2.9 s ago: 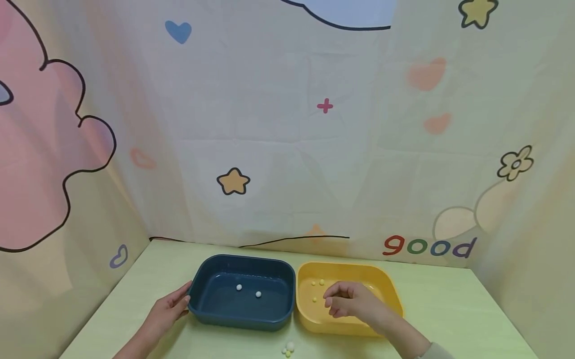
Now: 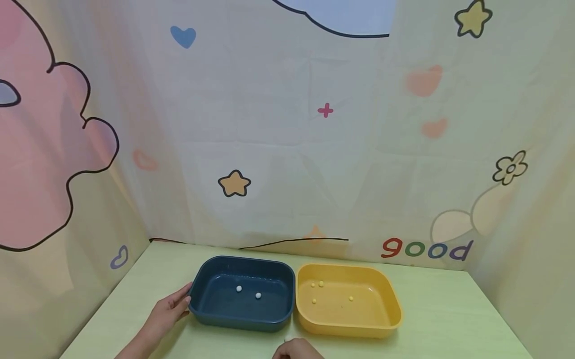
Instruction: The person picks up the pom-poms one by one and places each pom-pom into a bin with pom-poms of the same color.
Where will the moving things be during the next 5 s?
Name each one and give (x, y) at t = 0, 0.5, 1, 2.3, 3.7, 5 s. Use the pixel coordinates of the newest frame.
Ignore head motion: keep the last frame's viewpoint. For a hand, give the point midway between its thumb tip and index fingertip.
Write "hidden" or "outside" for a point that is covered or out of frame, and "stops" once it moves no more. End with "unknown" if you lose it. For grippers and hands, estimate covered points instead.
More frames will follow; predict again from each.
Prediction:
small yellow pom-pom: hidden hidden hidden (341, 331) (348, 271) (333, 284)

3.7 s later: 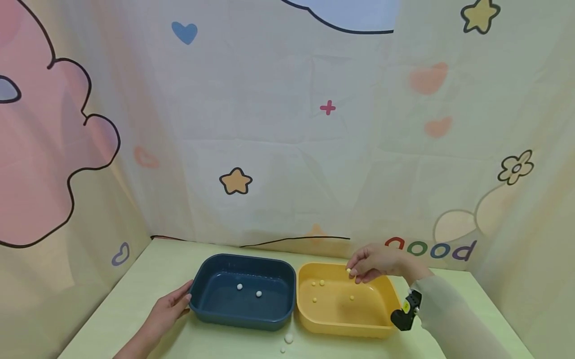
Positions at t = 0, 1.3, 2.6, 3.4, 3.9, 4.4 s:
small yellow pom-pom: (349, 270) (334, 283) (333, 296) (332, 301) stops
right hand: (348, 267) (335, 278) (333, 290) (335, 282) (337, 268) (334, 288)

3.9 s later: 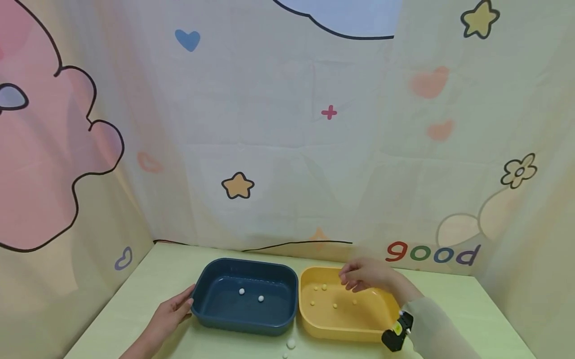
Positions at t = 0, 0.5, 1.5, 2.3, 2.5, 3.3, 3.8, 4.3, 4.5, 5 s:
small white pom-pom: (285, 355) (285, 355) (285, 355) (285, 355) (286, 355) (286, 357) (285, 346) (281, 305) (279, 290) (271, 274)
right hand: (340, 272) (336, 293) (296, 342) (289, 347) (288, 347) (290, 348) (288, 337) (284, 299) (283, 285) (276, 270)

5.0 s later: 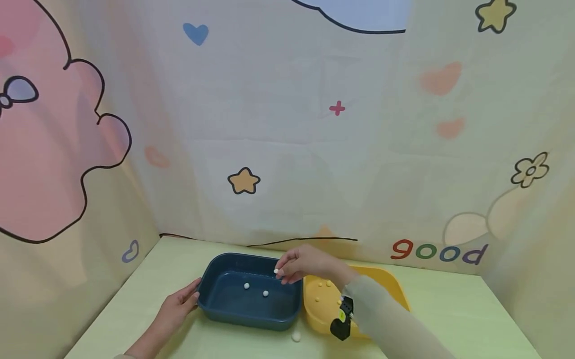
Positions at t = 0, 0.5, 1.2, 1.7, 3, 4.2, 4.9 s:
small white pom-pom: (276, 270) (265, 263) (258, 268) (259, 274) (257, 286) stops
right hand: (281, 266) (271, 259) (264, 263) (266, 268) (264, 278) (264, 262) (281, 280)

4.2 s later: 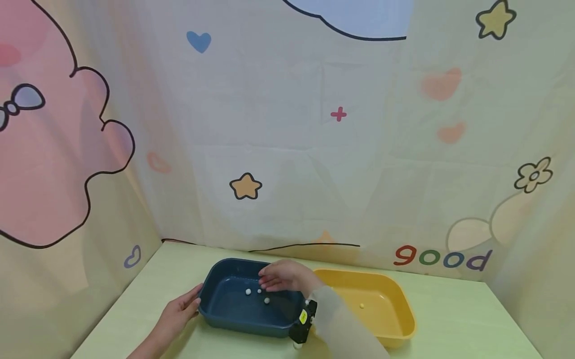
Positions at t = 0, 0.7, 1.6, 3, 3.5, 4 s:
right hand: (266, 267) (283, 285) (303, 331) (299, 339) (302, 340) (305, 343)

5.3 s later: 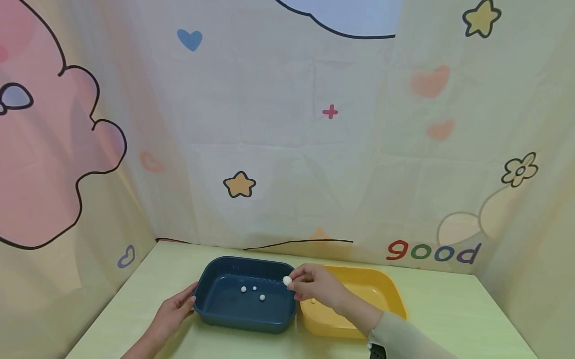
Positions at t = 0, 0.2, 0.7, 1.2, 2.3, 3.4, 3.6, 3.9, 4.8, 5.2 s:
large white pom-pom: (287, 280) (285, 272) (279, 256) (268, 254) (257, 259) (248, 281) (248, 285) (248, 292) (243, 317) hidden
right hand: (291, 277) (290, 269) (284, 254) (276, 251) (265, 255) (257, 275) (256, 279) (256, 285) (256, 290) (256, 282)

